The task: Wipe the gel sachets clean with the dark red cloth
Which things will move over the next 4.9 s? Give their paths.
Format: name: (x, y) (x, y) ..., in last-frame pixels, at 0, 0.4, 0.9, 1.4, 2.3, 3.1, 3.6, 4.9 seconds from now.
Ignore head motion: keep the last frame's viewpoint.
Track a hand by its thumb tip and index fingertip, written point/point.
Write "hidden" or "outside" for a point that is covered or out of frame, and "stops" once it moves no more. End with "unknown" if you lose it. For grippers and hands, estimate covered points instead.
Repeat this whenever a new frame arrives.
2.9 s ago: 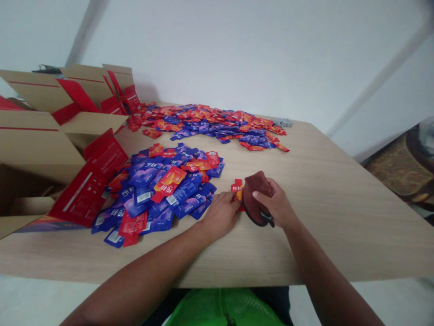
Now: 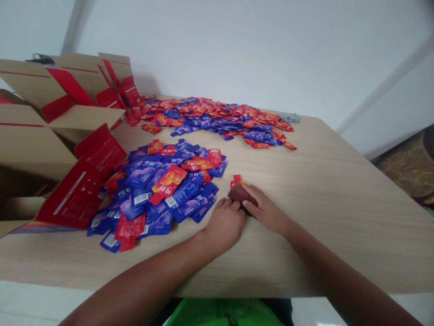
dark red cloth: (241, 194) (232, 188) (242, 173) (241, 193) (239, 182) (238, 177) (253, 169) (248, 199)
red and orange gel sachet: (237, 182) (235, 179) (239, 194) (243, 182) (241, 196) (240, 193) (241, 193) hidden
left hand: (241, 219)/(242, 216) (241, 219)/(245, 212) (239, 220)/(242, 219) (240, 219)/(243, 216) (242, 220)/(244, 215) (242, 220)/(244, 214) (233, 208)/(245, 203) (245, 218)/(242, 217)
right hand: (246, 201)/(240, 184) (239, 194)/(234, 184) (245, 178)/(247, 168) (248, 203)/(243, 191) (244, 188)/(241, 185) (243, 184)/(241, 179) (253, 172)/(255, 171) (251, 210)/(247, 191)

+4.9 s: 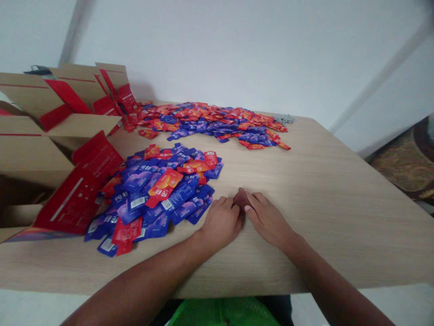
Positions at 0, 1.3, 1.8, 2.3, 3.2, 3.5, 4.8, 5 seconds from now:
dark red cloth: (242, 199) (248, 180) (242, 196) (244, 177) (252, 173) (252, 173) (235, 179) (236, 175)
red and orange gel sachet: hidden (239, 201) (238, 201) (238, 201) (234, 190) (236, 196) stops
left hand: (240, 218)/(237, 217) (242, 220)/(237, 216) (242, 218)/(239, 217) (243, 220)/(237, 215) (226, 200)/(230, 198) (241, 217)/(238, 207) (249, 227)/(240, 202) (249, 226)/(240, 204)
right hand: (246, 209)/(241, 192) (249, 182)/(248, 175) (242, 204)/(237, 193) (246, 182)/(245, 175) (251, 174)/(251, 168) (252, 173)/(252, 167) (235, 184)/(239, 178) (237, 180)/(241, 174)

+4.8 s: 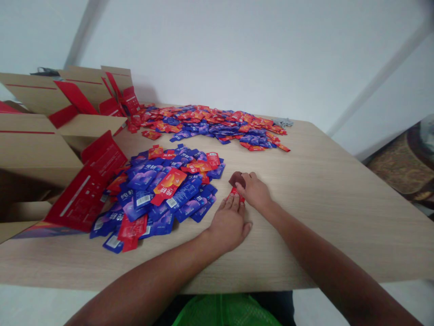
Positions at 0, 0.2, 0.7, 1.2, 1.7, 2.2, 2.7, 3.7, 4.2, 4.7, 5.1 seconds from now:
dark red cloth: (237, 179) (239, 176) (252, 165) (240, 184) (243, 169) (234, 181) (244, 171) (233, 180) (233, 181) (233, 181) (236, 176)
red and orange gel sachet: (237, 195) (238, 193) (236, 188) (236, 186) (237, 184) (237, 184) (237, 183) hidden hidden hidden (236, 188)
left hand: (252, 225)/(243, 201) (252, 224)/(243, 203) (251, 220)/(242, 199) (252, 218)/(246, 194) stops
right hand: (238, 184)/(242, 178) (240, 180)/(243, 174) (252, 162)/(254, 165) (240, 187)/(241, 181) (243, 171)/(246, 168) (236, 186)/(234, 180) (244, 173)/(244, 169) (236, 184)/(232, 178) (236, 184)/(232, 179) (236, 184)/(231, 178) (239, 179)/(235, 174)

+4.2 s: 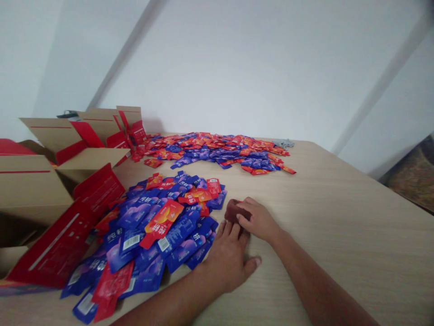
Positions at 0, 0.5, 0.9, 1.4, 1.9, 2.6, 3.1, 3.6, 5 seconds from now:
dark red cloth: (237, 212) (237, 211) (240, 205) (246, 198) (245, 200) (245, 198) (244, 200) (246, 199) (256, 212)
red and orange gel sachet: hidden hidden (240, 221) (241, 216) (240, 218) (240, 217) (240, 218) (242, 221) (247, 235)
left hand: (263, 263)/(253, 228) (262, 262)/(253, 227) (261, 262)/(252, 229) (260, 262)/(250, 231) (256, 263)/(250, 230) (257, 262)/(250, 231) (256, 263)/(250, 232) (258, 266)/(254, 246) (247, 252)/(242, 246)
right hand: (240, 216)/(235, 209) (240, 215)/(235, 208) (243, 209)/(238, 203) (248, 201)/(246, 197) (246, 202)/(244, 197) (247, 202)/(245, 196) (246, 203)/(245, 198) (248, 202)/(247, 198) (257, 216)/(256, 208)

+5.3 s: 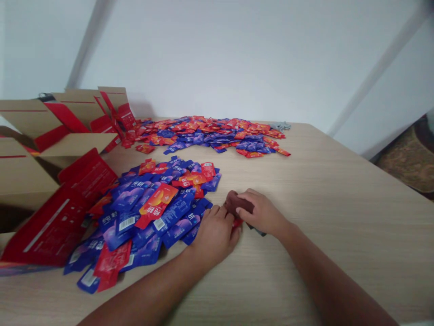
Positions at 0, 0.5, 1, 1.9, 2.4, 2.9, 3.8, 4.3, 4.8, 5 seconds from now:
dark red cloth: (239, 205) (247, 192) (250, 191) (239, 205) (245, 196) (252, 191) (244, 197) (245, 193) (250, 184) (258, 184)
red and orange gel sachet: (237, 223) (237, 213) (238, 213) (236, 223) (238, 214) (238, 212) (237, 215) (238, 212) (242, 212) (245, 212)
left hand: (238, 229)/(234, 224) (237, 228)/(235, 221) (237, 229)/(235, 222) (237, 229)/(234, 223) (237, 228)/(234, 223) (237, 228)/(233, 224) (236, 228)/(233, 224) (239, 228)/(233, 224) (236, 229)/(238, 212) (232, 229)/(240, 213)
right hand: (240, 209)/(235, 201) (248, 197)/(247, 188) (251, 194)/(251, 188) (242, 212)/(237, 204) (245, 201)/(242, 192) (253, 194)/(253, 188) (245, 204)/(244, 199) (246, 197)/(247, 192) (250, 187)/(252, 181) (258, 184)/(258, 180)

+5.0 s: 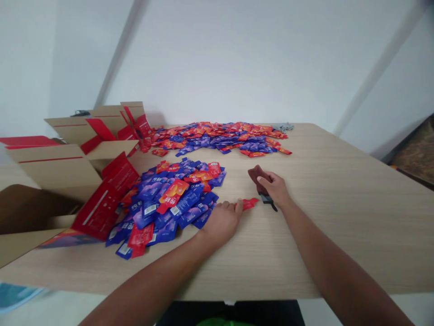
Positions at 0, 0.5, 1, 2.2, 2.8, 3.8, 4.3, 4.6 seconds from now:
dark red cloth: (260, 179) (258, 181) (258, 181) (257, 198) stops
red and orange gel sachet: (248, 204) (171, 157) hidden (155, 172) stops
red and orange gel sachet: hidden hidden hidden hidden (245, 151) (256, 166) (246, 176) (235, 179)
left hand: (235, 215)/(242, 203) (165, 165)/(168, 158) unknown
right hand: (258, 178)/(259, 176) (257, 178)/(257, 176) (256, 179)/(257, 176) (251, 169)/(250, 170) (244, 153)/(247, 150) (261, 166)/(257, 175) (247, 182)/(243, 174) (243, 187)/(237, 175)

